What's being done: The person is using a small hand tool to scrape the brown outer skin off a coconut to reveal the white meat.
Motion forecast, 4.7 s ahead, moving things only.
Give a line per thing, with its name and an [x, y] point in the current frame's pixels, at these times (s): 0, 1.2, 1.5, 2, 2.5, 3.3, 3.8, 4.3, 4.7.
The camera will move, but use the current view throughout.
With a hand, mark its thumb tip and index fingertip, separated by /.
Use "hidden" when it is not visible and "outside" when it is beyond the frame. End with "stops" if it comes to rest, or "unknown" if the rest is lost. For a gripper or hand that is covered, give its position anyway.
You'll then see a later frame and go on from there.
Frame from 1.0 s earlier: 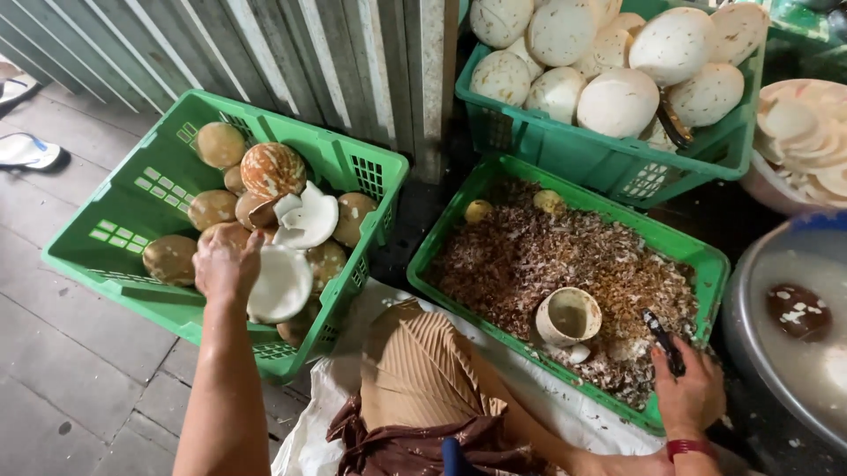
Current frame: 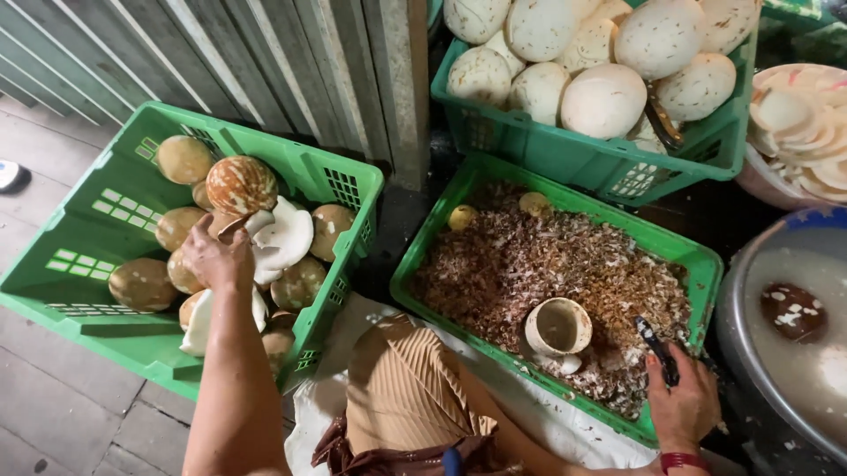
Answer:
black hand peeler: [656, 349] [692, 354] [698, 355] [711, 358] [690, 345] [713, 352] [706, 351] [703, 346] [709, 355]
orange-brown mottled whole coconut: [242, 185] [242, 185] [242, 185] [242, 185] [242, 185] [242, 181] [246, 181] [256, 171] [566, 294]
left hand: [238, 231]/[210, 217] [396, 286]/[393, 269] [400, 293]/[401, 292] [79, 299]/[37, 260] [15, 300]/outside [271, 195]/[219, 167] [264, 182]/[216, 167] [249, 190]/[211, 142] [579, 351]/[556, 249]
right hand: [654, 360]/[671, 345] [673, 358]/[689, 361] [682, 359]/[698, 364] [691, 362]/[706, 363] [685, 353]/[702, 347] [699, 359]/[719, 357] [691, 360]/[714, 357] [686, 355]/[708, 351] [698, 364]/[712, 364]

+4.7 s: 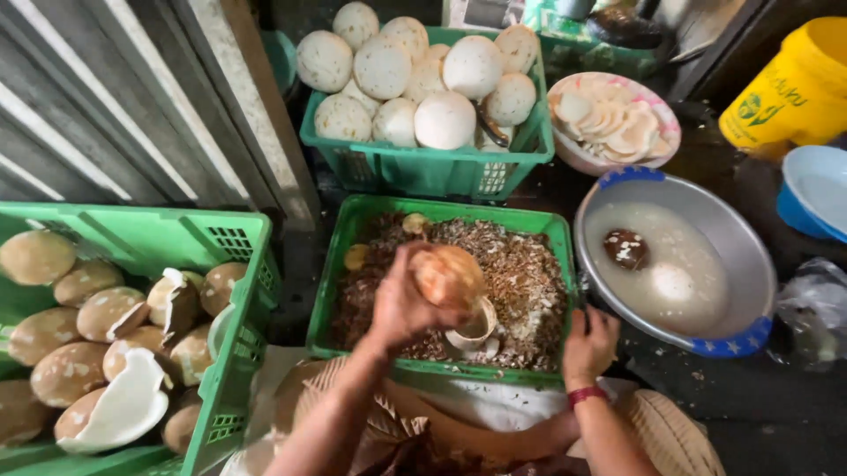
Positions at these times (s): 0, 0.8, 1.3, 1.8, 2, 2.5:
black hand peeler: [584, 301] [503, 266] [529, 278] [556, 291] [536, 308] [547, 305]
orange-brown mottled whole coconut: [446, 278] [483, 305] [487, 304] [478, 308] stops
broken coconut half with white inside: [122, 405] [122, 405] [122, 405] [134, 394] [142, 387] [225, 380]
left hand: [469, 322]/[428, 243] [494, 352]/[482, 275] [505, 351]/[472, 279] [101, 392]/[85, 379] [116, 414]/[124, 387] [214, 339]/[207, 319]
right hand: [579, 312]/[588, 308] [499, 285]/[496, 283] [494, 269]/[503, 273] [556, 299]/[553, 301] [533, 304]/[528, 298] [546, 306]/[541, 299]

